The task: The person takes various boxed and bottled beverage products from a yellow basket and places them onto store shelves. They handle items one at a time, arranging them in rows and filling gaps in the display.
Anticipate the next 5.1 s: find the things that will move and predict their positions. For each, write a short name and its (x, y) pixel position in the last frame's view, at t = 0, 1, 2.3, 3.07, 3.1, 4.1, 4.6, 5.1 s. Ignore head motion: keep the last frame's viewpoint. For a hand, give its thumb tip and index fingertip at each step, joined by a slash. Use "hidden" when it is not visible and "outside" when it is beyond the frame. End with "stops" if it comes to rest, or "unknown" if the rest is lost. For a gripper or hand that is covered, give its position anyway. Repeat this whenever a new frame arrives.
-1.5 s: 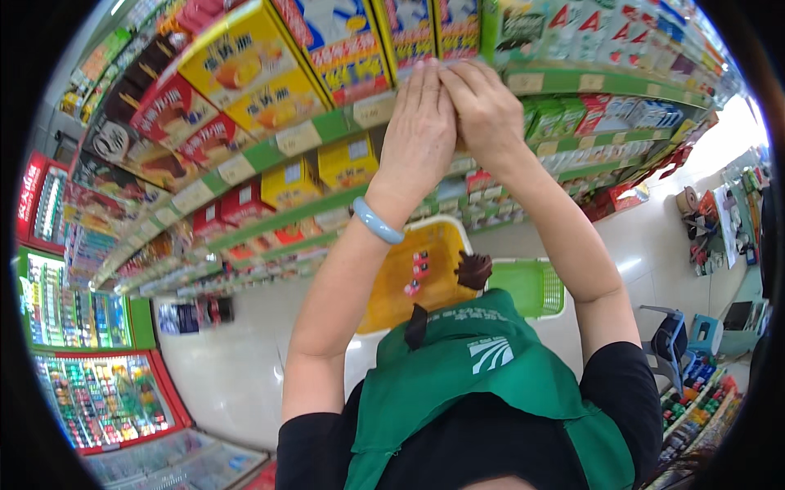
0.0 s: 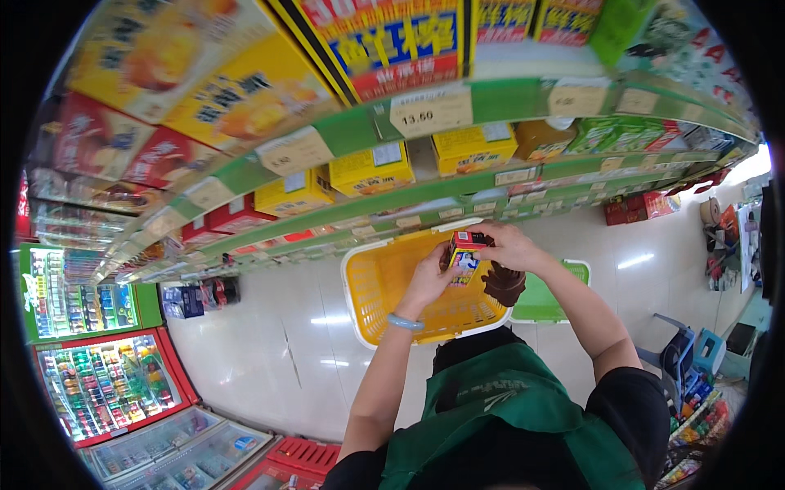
small coconut drink carton: (464, 257) outside hidden hidden hidden hidden hidden hidden
small coconut drink carton: (455, 296) (455, 296) (442, 288) (457, 273) (458, 270) (652, 110) (626, 35) outside
left hand: (458, 268)/(449, 243) (512, 143)/(517, 70) (438, 294)/(439, 283) (452, 280)/(443, 258) (455, 278)/(447, 254) (604, 103)/(631, 45) (612, 50)/outside (557, 19)/outside
right hand: (479, 255)/(469, 229) (532, 25)/outside (445, 287)/(436, 275) (465, 270)/(452, 249) (467, 268)/(456, 244) (621, 106)/(646, 76) (601, 69)/(621, 40) (567, 42)/(585, 44)

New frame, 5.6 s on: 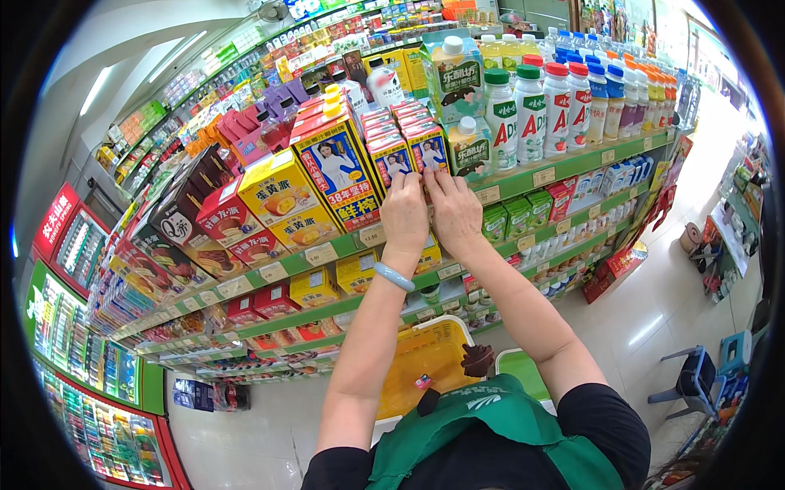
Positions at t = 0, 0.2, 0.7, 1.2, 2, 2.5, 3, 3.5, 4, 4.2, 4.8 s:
small coconut drink carton: (423, 381) (423, 381) (423, 381) (422, 382) (421, 384) (421, 305) (460, 193) (447, 174) (435, 162) (433, 165) (425, 161)
left hand: (420, 184)/(417, 180) (421, 198)/(420, 179) (419, 207)/(421, 183) (415, 342)/(414, 330) (422, 395)/(414, 377) (423, 317)/(413, 296) (445, 202)/(435, 172) (433, 186)/(425, 161) (425, 175)/(415, 143) (418, 164)/(410, 130) (405, 162)/(403, 130)
right hand: (435, 197)/(430, 171) (435, 199)/(431, 174) (431, 200)/(427, 175) (426, 345)/(418, 336) (426, 388)/(422, 380) (436, 312)/(432, 279) (463, 196)/(467, 165) (453, 183)/(457, 154) (454, 169)/(448, 133) (455, 154)/(438, 122) (440, 151)/(428, 124)

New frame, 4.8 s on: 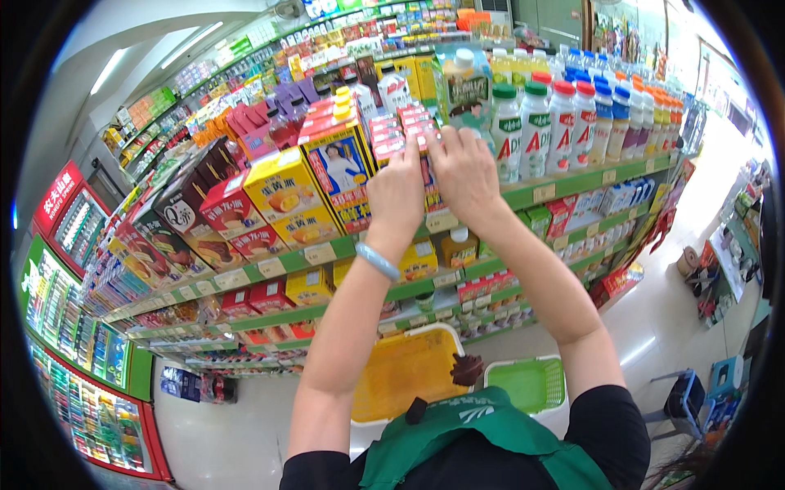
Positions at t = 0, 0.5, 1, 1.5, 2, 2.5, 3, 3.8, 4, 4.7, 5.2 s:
small coconut drink carton: (428, 169) (423, 151) (445, 171) (445, 171) (445, 171) hidden hidden hidden hidden hidden hidden
yellow shopping basket: (407, 371) (407, 371) (407, 371) (403, 376) (406, 381) (406, 383) (399, 377) (325, 399) (299, 398) (272, 390) (272, 390)
dark brown cloth: (466, 369) (466, 369) (466, 369) (466, 369) (471, 375) (474, 376) (460, 370) (376, 394) (350, 397) (315, 397) (315, 397)
left hand: (408, 169)/(408, 137) (413, 175)/(401, 148) (418, 236)/(399, 201) (396, 376)/(382, 366) (409, 407)/(394, 398) (421, 425)/(407, 411) (366, 426)/(362, 428) (307, 442)/(308, 439) (278, 434)/(280, 431) (223, 409)/(220, 407) (94, 398)/(97, 399)
right hand: (443, 160)/(433, 133) (431, 163)/(429, 140) (432, 219)/(424, 195) (453, 345)/(453, 329) (473, 337)/(472, 353) (466, 374)/(463, 373) (459, 378)/(454, 375) (383, 401)/(382, 398) (357, 403)/(355, 398) (387, 398)/(391, 395) (259, 378)/(271, 375)

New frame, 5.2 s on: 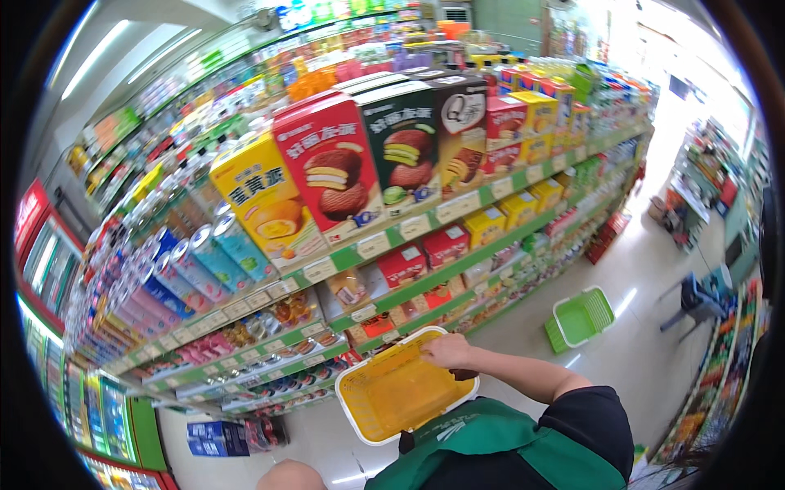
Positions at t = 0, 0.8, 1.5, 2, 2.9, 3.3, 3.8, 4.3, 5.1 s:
tall yellow custard pie box: (270, 202) (270, 202) (276, 204) (258, 247) (378, 378) (384, 380) (384, 394) (390, 427) (381, 418)
tall red choco pie box: (331, 165) (331, 165) (331, 165) (331, 165) (331, 165) (331, 165) (331, 165) (331, 165) (317, 172)
left hand: outside outside (234, 263)/(224, 253) (273, 278)/(196, 222) (337, 341)/(361, 345) (346, 347)/(360, 347) (381, 410)/(368, 388) (380, 428)/(377, 421) (308, 159)/(275, 126)
right hand: (424, 358)/(429, 353) (390, 315)/(383, 303) (284, 181)/(262, 139) (302, 261)/(251, 241) (377, 311)/(383, 328) (373, 320)/(379, 332) (401, 406)/(390, 382) (402, 430)/(390, 414) (335, 157)/(330, 108)

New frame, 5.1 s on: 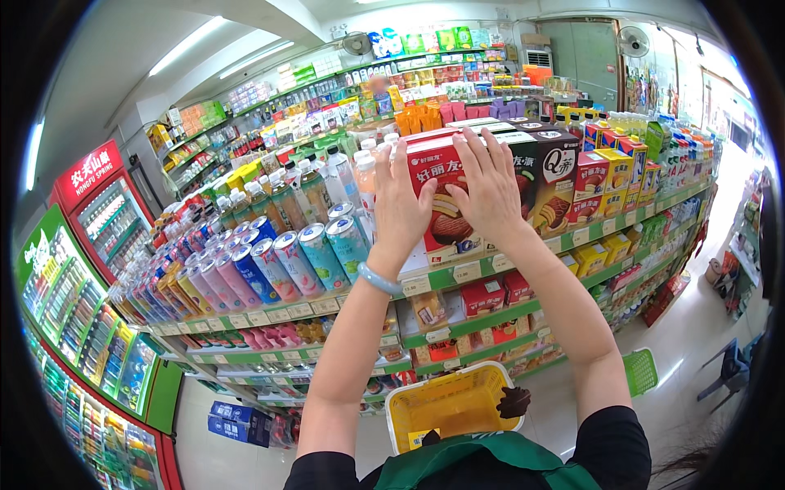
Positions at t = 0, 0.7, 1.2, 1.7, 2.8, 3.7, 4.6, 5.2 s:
tall red choco pie box: (442, 196) (493, 223) (438, 360) (424, 417) (419, 421) stops
tall red choco pie box: (447, 225) (447, 225) (447, 225) (447, 225) (434, 177) (416, 193) (467, 410) (461, 439)
left hand: (431, 184)/(408, 150) (472, 255)/(447, 193) (426, 386)/(419, 344) (417, 428)/(413, 411) (419, 206)/(402, 182) (412, 216)/(387, 181) (457, 422)/(454, 401) (450, 449)/(451, 430)
right hand: (455, 187)/(459, 145) (513, 243)/(510, 172) (465, 373)/(449, 335) (440, 425)/(432, 409) (439, 199)/(435, 168) (446, 187)/(429, 136) (486, 414)/(477, 399) (475, 440)/(469, 429)

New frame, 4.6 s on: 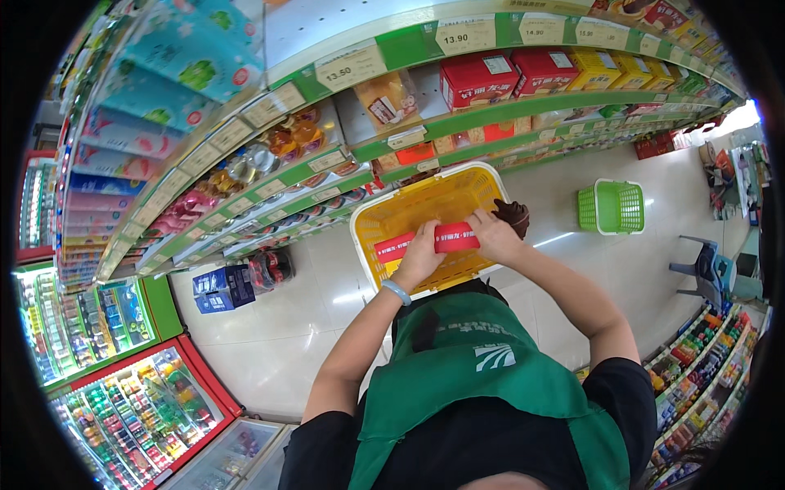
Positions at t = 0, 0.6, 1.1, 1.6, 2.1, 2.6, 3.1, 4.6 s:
tall red choco pie box: (455, 238) (447, 262) stops
dark green matcha pie box: outside outside outside outside hidden (540, 149) (450, 234) (500, 267)
left hand: (444, 252)/(438, 224) (436, 276)/(435, 252) (473, 166)/(469, 121) unknown
right hand: (480, 244)/(467, 222) (464, 262)/(456, 247) (484, 164)/(479, 125) unknown

